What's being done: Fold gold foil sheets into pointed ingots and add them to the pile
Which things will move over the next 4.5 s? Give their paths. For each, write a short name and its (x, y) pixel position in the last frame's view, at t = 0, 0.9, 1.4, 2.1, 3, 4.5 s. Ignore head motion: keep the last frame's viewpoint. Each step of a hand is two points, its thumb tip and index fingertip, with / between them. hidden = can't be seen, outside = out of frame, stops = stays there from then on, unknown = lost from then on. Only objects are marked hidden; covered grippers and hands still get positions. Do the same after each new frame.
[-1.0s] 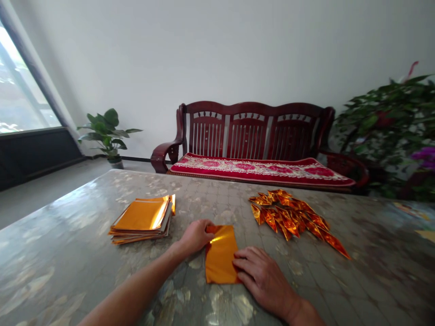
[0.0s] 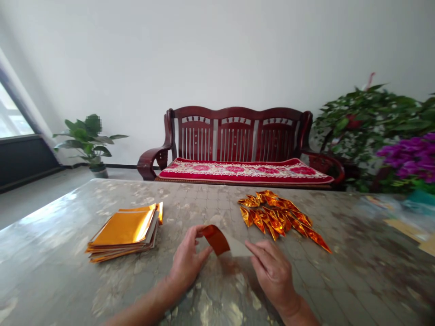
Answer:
gold foil sheet: (224, 243) (222, 251) (222, 250) stops
left hand: (209, 247)/(208, 231) (208, 268)/(221, 254) (215, 274)/(216, 274) (211, 261)/(208, 272) (209, 263)/(202, 270) (208, 262)/(202, 268)
right hand: (254, 251)/(244, 243) (241, 264)/(230, 260) (234, 269)/(229, 269) (235, 260)/(235, 268) (236, 262)/(236, 268) (232, 261)/(241, 268)

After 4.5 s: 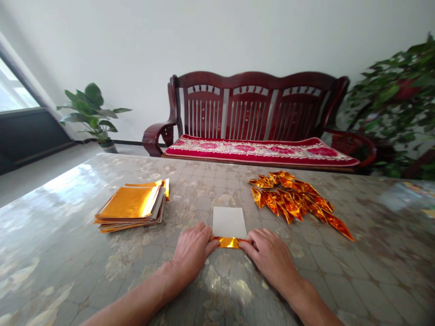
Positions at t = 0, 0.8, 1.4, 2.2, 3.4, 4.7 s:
left hand: (216, 240)/(210, 244) (216, 239)/(209, 244) (215, 244)/(210, 243) (215, 244)/(214, 243) (215, 240)/(209, 246) (224, 246)/(224, 250)

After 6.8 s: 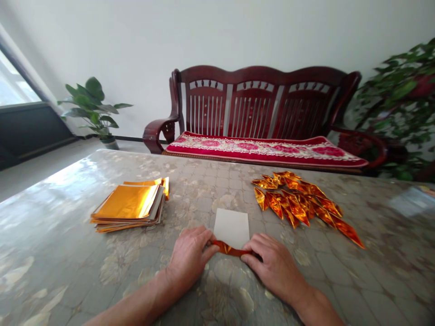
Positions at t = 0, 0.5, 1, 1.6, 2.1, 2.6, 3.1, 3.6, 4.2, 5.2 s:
gold foil sheet: (231, 232) (229, 231) (228, 231) (228, 230) (228, 229) (229, 229) (229, 229) (229, 229) (229, 230) (216, 238)
left hand: (216, 245)/(213, 247) (214, 248)/(211, 256) (213, 247)/(208, 251) (213, 244)/(208, 249) (212, 242)/(208, 248) (210, 241)/(208, 240) (217, 248)/(226, 244) (219, 263)/(228, 256) (209, 264)/(220, 250) (225, 261)/(228, 265)
right hand: (245, 255)/(247, 259) (243, 248)/(246, 254) (242, 245)/(247, 252) (241, 245)/(246, 251) (241, 245)/(246, 251) (240, 245)/(245, 250) (242, 246)/(244, 243) (242, 246)/(244, 247) (250, 257)/(238, 252) (248, 248)/(244, 239)

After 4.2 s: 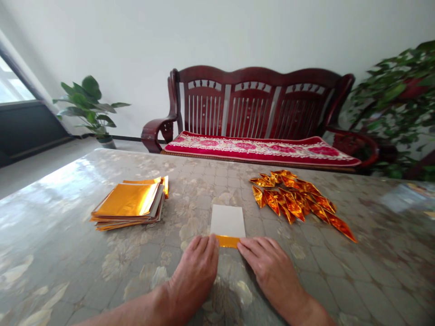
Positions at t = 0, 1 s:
gold foil sheet: (228, 226) (215, 234)
left hand: (208, 260)/(219, 246) (224, 256)/(227, 260)
right hand: (248, 252)/(236, 247) (247, 243)/(243, 235)

